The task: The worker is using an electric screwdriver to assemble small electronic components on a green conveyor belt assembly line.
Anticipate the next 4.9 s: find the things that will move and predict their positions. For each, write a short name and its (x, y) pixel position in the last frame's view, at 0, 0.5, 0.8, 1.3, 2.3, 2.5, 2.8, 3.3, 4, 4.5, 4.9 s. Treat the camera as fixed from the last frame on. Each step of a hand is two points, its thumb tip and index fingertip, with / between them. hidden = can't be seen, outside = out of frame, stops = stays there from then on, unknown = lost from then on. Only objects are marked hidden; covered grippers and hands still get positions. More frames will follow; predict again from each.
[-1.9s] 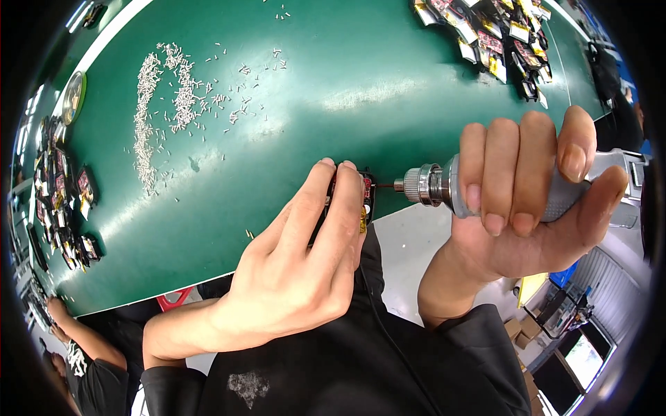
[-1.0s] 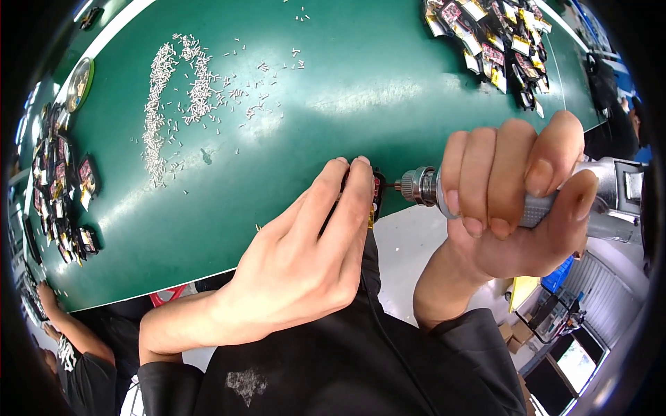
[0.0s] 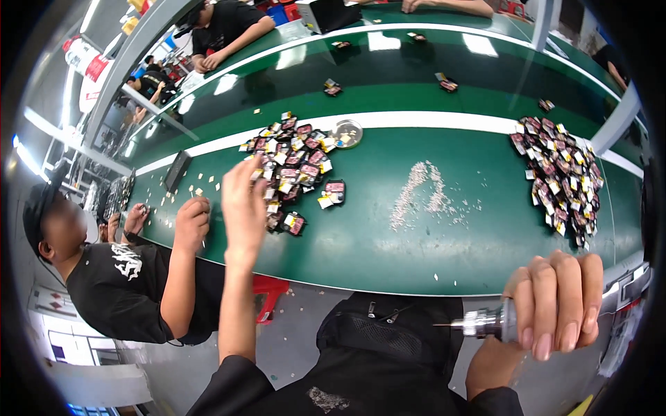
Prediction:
silver electric screwdriver: (531, 320) hidden hidden hidden (510, 294) (508, 297) (515, 282) (530, 271) stops
small black component with pink label: (332, 87) (332, 87) (332, 87) (332, 87) (332, 87) (332, 87) (332, 87) (332, 87) (274, 92) (261, 99) (262, 100)
tiny silver screw: hidden hidden hidden hidden (426, 293) (428, 298) (439, 287) (458, 278) stops
left hand: (269, 185)/(267, 159) (229, 164)/(241, 149) (361, 198)/(370, 185) (375, 195)/(377, 188) (422, 288)/(423, 294) (424, 295)/(423, 299) (430, 285)/(432, 280) (264, 106)/(269, 95) (273, 104)/(267, 96) (265, 110)/(257, 97) (264, 108)/(257, 98)
right hand: (589, 330)/(588, 317) outside outside (539, 404)/(543, 399) (560, 287)/(556, 275) (557, 290)/(552, 278) (556, 268)/(551, 257) (546, 254)/(543, 247) (539, 255)/(536, 250) stops

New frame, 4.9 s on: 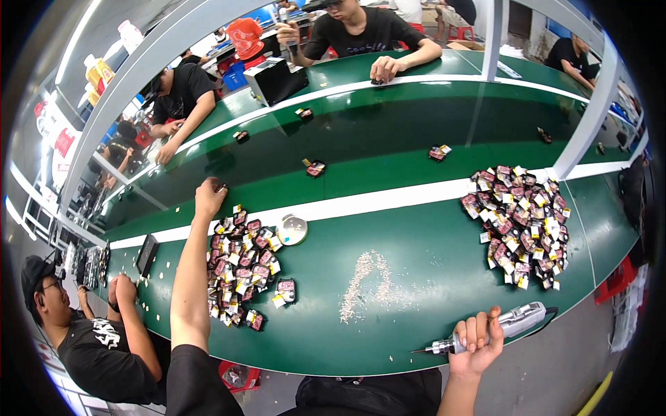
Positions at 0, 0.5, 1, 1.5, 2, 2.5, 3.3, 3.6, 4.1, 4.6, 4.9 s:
silver electric screwdriver: (491, 330) (496, 341) (478, 363) (476, 359) (513, 331) (503, 329) (490, 332) (480, 330) (481, 330) (487, 326) (489, 334)
small black component with pink label: (220, 187) (436, 317) (439, 334) (444, 342) (443, 351) (446, 351) (246, 281) (212, 266) hidden hidden hidden
tiny silver screw: (413, 352) (416, 364) (407, 385) (433, 362) (456, 337) hidden hidden hidden hidden hidden hidden
left hand: (225, 190)/(218, 179) (419, 327)/(442, 310) (429, 339)/(445, 327) (426, 354)/(440, 336) (420, 357)/(437, 338) (419, 356)/(440, 340) (251, 292)/(251, 268) (217, 275)/(214, 257) (342, 280)/(347, 272) (335, 272)/(332, 272) (360, 335)/(359, 333)
right hand: (497, 317)/(494, 312) (501, 330)/(498, 325) (467, 360)/(463, 356) (460, 358)/(456, 352) (552, 317)/(526, 322) (529, 316)/(511, 324) (501, 326)/(496, 324) (487, 319)/(479, 321) (485, 321)/(476, 323) (485, 318)/(477, 321) (487, 325)/(478, 328)

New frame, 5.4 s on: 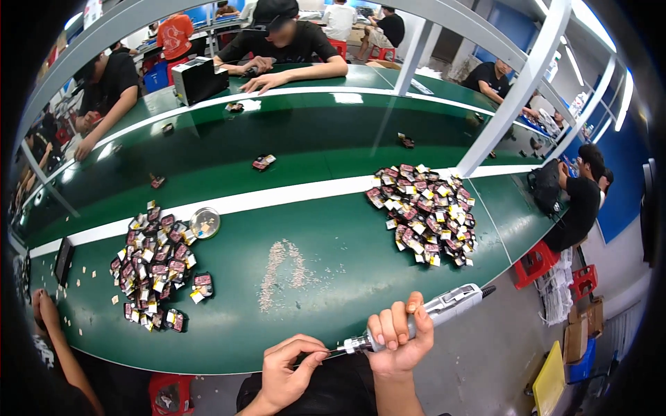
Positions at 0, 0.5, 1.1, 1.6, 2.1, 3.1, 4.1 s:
silver electric screwdriver: (418, 318) (420, 320) (424, 305) (414, 305) (414, 307) (410, 338) (418, 301)
small black component with pink label: (157, 181) (157, 181) (157, 181) (146, 186) (251, 220) (362, 331) (367, 334)
tiny silver screw: (328, 353) (338, 351) (348, 333) (342, 335) (341, 342) hidden hidden
left hand: (321, 351)/(323, 352) (333, 353)/(330, 351) (260, 279)/(253, 262) (149, 189)/(139, 183) (245, 232)/(246, 208) (343, 345)/(357, 323) (339, 350)/(357, 326)
right hand: (423, 306)/(414, 310) (428, 303)/(417, 309) (431, 287)/(425, 287) (417, 289)/(411, 294) (419, 293)/(413, 298) (401, 338)/(395, 339) (446, 282)/(424, 290)

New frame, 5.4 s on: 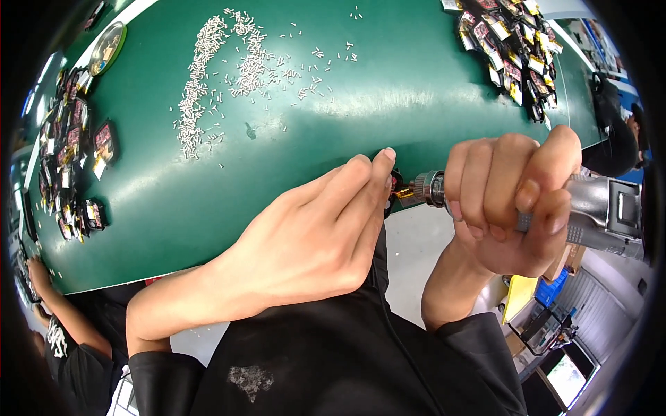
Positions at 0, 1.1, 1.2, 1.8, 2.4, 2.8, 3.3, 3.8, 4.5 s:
silver electric screwdriver: (536, 203) (479, 166) (481, 166) (492, 175) (499, 244) (492, 252) (481, 263) (490, 248) (501, 175)
tiny silver screw: hidden hidden hidden hidden (244, 237) (274, 305) (287, 293) (314, 263) (333, 205)
left hand: (341, 213)/(374, 179) (87, 181)/(73, 165) (106, 170)/(91, 151) (147, 120)/(139, 124) (238, 244)/(233, 240) (265, 309)/(289, 303) (261, 285)/(294, 302) (303, 259)/(316, 265) (74, 162)/(77, 131)
right hand: (572, 206)/(533, 197) (500, 148)/(479, 154) (501, 148)/(480, 153) (499, 159)/(481, 166) (569, 216)/(552, 229) unknown

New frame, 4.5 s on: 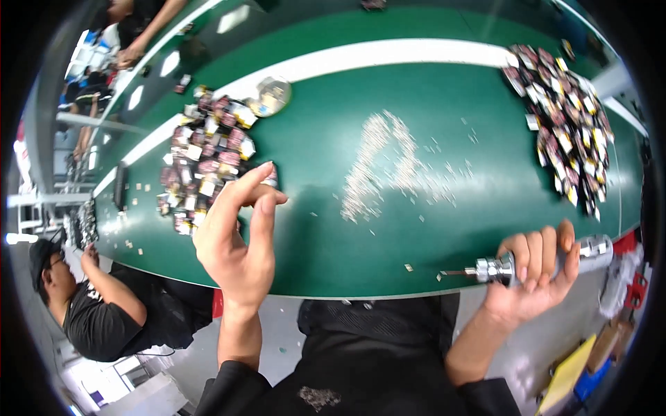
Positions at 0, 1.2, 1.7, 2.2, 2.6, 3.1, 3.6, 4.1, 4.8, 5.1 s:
silver electric screwdriver: (546, 262) (531, 287) (514, 299) (513, 293) (565, 297) (556, 265) (562, 259) (558, 269) (535, 267) (547, 269)
small black component with pink label: (183, 83) (470, 261) (488, 259) (494, 262) (487, 268) (480, 268) (475, 264) (199, 189) hidden hidden
tiny silver screw: (442, 272) (433, 314) (432, 330) (453, 307) (468, 287) (486, 261) hidden hidden hidden hidden
left hand: (260, 189)/(266, 166) (428, 270)/(465, 244) (453, 263)/(476, 248) (454, 273)/(472, 254) (438, 282)/(466, 258) (430, 290)/(462, 262) (439, 288)/(462, 258) (226, 189)/(215, 163) (298, 229)/(297, 225) (339, 248)/(339, 249)
right hand: (581, 243)/(570, 244) (542, 274)/(532, 279) (500, 295)/(498, 295) (490, 288)/(488, 288) (581, 300)/(566, 296) (604, 257)/(575, 258) (574, 259)/(555, 257) (577, 266)/(565, 260) (521, 262)/(516, 264) (529, 262)/(522, 268)

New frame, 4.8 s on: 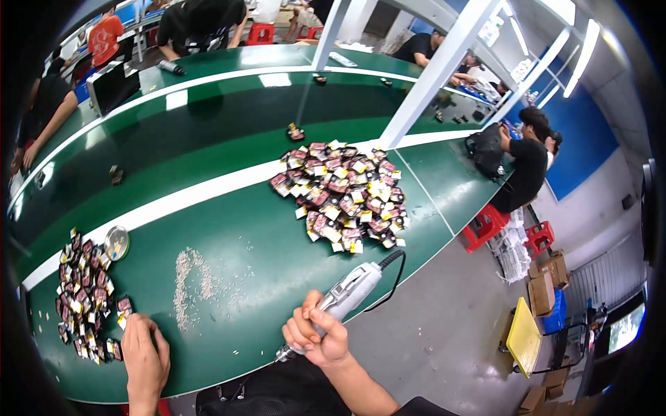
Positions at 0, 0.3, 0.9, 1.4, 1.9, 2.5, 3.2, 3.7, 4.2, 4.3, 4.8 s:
silver electric screwdriver: (331, 307) (336, 304) (337, 328) (342, 325) (341, 320) (342, 303) (327, 298) (327, 300) (329, 301) (326, 300) (341, 293)
tiny silver screw: hidden hidden (255, 365) (269, 358) (268, 361) (268, 345) (276, 325) (280, 327) stops
left hand: (155, 335)/(152, 331) (181, 341)/(180, 341) (248, 365)/(251, 363) (263, 360)/(262, 360) (264, 364)/(260, 364) (240, 341)/(230, 321) (75, 356)/(72, 352) (67, 366)/(57, 358) (75, 375)/(64, 366) (78, 377)/(67, 367) (76, 366)/(66, 348)
right hand: (315, 309)/(310, 312) (314, 306)/(311, 312) (348, 309)/(337, 316) (348, 301)/(337, 305) (352, 297)/(340, 305) (357, 278)/(347, 286) (347, 265)/(342, 274) (350, 268)/(345, 278) (349, 270)/(346, 279) (348, 269)/(344, 278) (350, 267)/(344, 272)

